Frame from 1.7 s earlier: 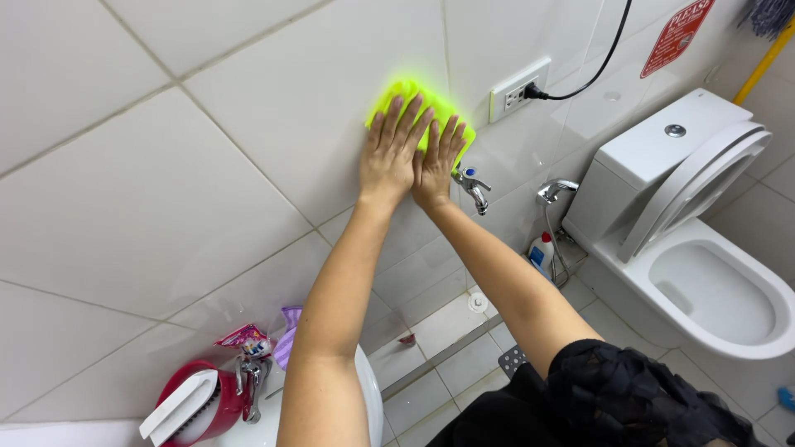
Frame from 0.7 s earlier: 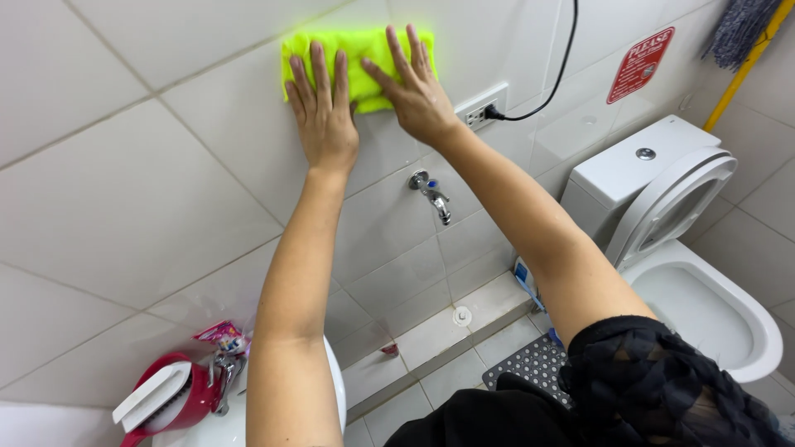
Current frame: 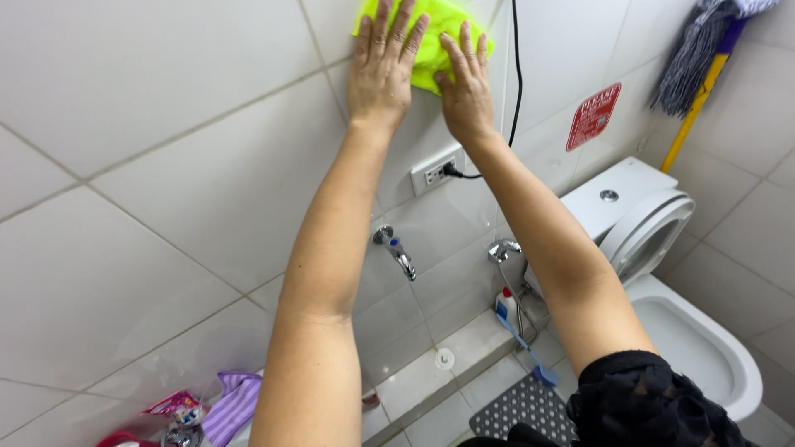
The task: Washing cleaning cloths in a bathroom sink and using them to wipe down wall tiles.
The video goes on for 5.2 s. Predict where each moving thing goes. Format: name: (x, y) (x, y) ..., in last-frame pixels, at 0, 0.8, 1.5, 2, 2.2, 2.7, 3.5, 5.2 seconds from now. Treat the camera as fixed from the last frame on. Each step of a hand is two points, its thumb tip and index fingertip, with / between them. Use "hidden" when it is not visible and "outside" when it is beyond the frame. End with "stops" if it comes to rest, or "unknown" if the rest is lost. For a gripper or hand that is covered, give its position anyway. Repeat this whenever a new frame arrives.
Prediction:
neon yellow cleaning cloth: (427, 40) (310, 246) (451, 210) (491, 181) (525, 122) (550, 76) outside hidden
left hand: (394, 60)/(426, 15) (306, 262)/(313, 237) (453, 238)/(444, 216) (490, 211)/(490, 185) (513, 152)/(523, 123) (536, 104)/(560, 71) (617, 11)/outside unknown
right hand: (438, 75)/(444, 37) (342, 267)/(332, 247) (474, 218)/(463, 211) (513, 179)/(506, 178) (547, 119)/(541, 117) (571, 93)/(572, 68) outside unknown

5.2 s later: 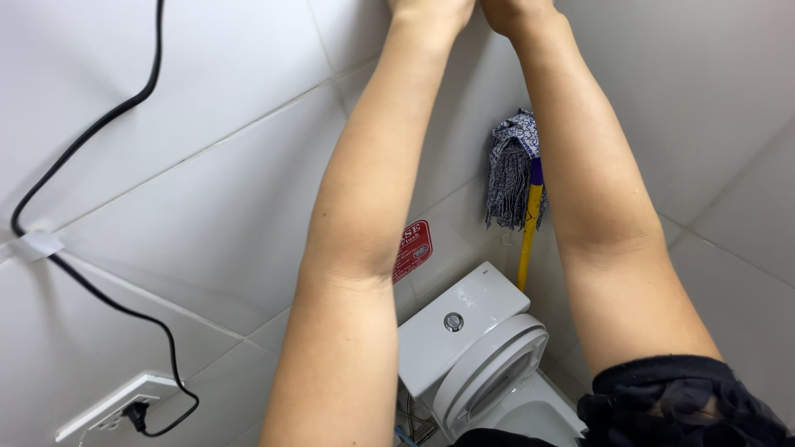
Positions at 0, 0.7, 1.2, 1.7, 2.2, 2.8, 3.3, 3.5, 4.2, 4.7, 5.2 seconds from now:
neon yellow cleaning cloth: hidden (419, 93) (348, 194) (378, 257) (434, 216) (448, 208) (410, 246) (381, 268) (518, 302) (722, 374) outside

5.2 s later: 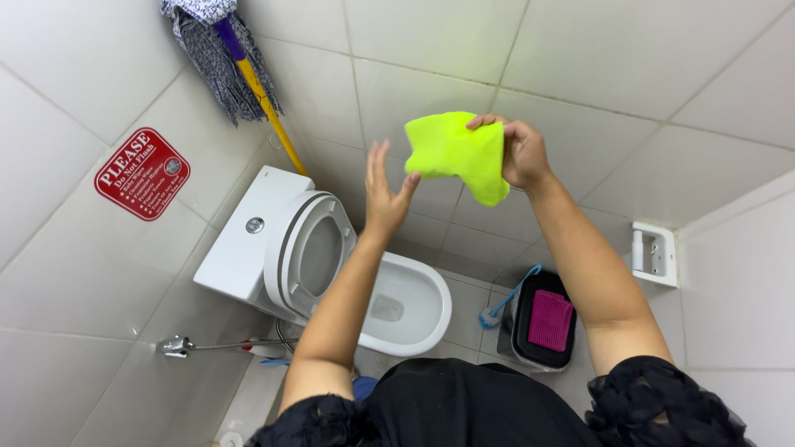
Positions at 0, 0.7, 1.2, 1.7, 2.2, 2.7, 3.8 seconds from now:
neon yellow cleaning cloth: (458, 151) outside (402, 5) (370, 19) (326, 105) outside (511, 5)
left hand: (417, 175)/(390, 147) outside unknown

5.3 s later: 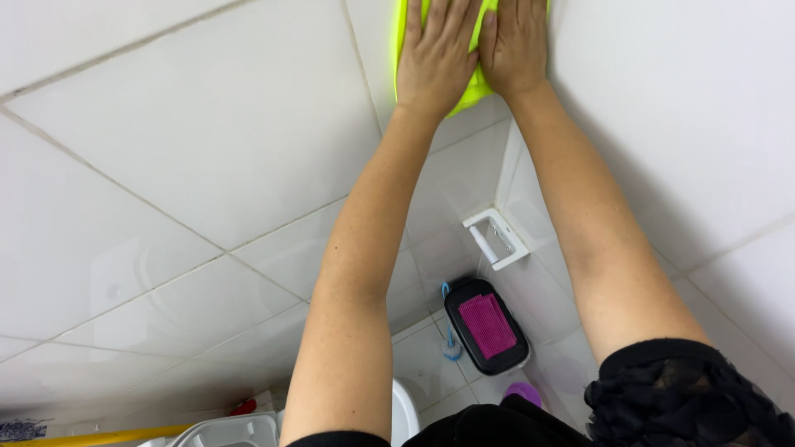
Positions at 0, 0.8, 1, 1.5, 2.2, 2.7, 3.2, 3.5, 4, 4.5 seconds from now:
neon yellow cleaning cloth: (472, 37) (430, 179) (440, 157) (413, 195) (292, 182) (325, 274) (219, 293) (232, 321) (226, 328) (55, 339)
left hand: (479, 48)/outside (415, 196)/(433, 170) (428, 173)/(444, 144) (397, 219)/(415, 187) (292, 226)/(268, 188) (312, 312)/(307, 280) (238, 332)/(176, 309) (250, 353)/(200, 336) (228, 358)/(201, 332) (58, 350)/(8, 347)
right hand: (490, 18)/outside (436, 186)/(458, 153) (435, 172)/(462, 134) (413, 216)/(438, 176) (308, 220)/(288, 170) (339, 305)/(324, 268) (244, 315)/(198, 291) (244, 345)/(207, 319) (254, 341)/(214, 324) (52, 359)/outside

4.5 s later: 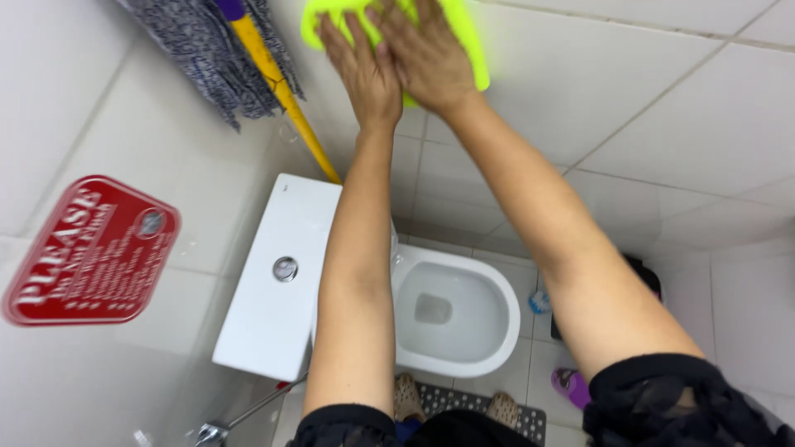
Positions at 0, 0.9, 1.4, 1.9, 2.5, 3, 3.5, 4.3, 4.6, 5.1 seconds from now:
neon yellow cleaning cloth: (397, 35) (400, 136) (444, 159) (547, 135) (562, 179) (644, 161) (643, 177) (459, 200) (383, 190) (418, 208)
left hand: (387, 46)/(351, 13) (391, 135)/(365, 126) (447, 157)/(423, 143) (565, 141)/(542, 122) (544, 197)/(569, 169) (627, 165)/(663, 148) (653, 172)/(655, 167) (439, 208)/(469, 194) (387, 215)/(363, 186) (430, 218)/(413, 197)
right hand: (386, 52)/(370, 13) (409, 149)/(395, 127) (468, 177)/(451, 158) (558, 154)/(582, 121) (555, 200)/(583, 174) (624, 174)/(678, 161) (658, 182)/(687, 170) (456, 220)/(480, 197) (406, 213)/(382, 198) (421, 228)/(405, 218)

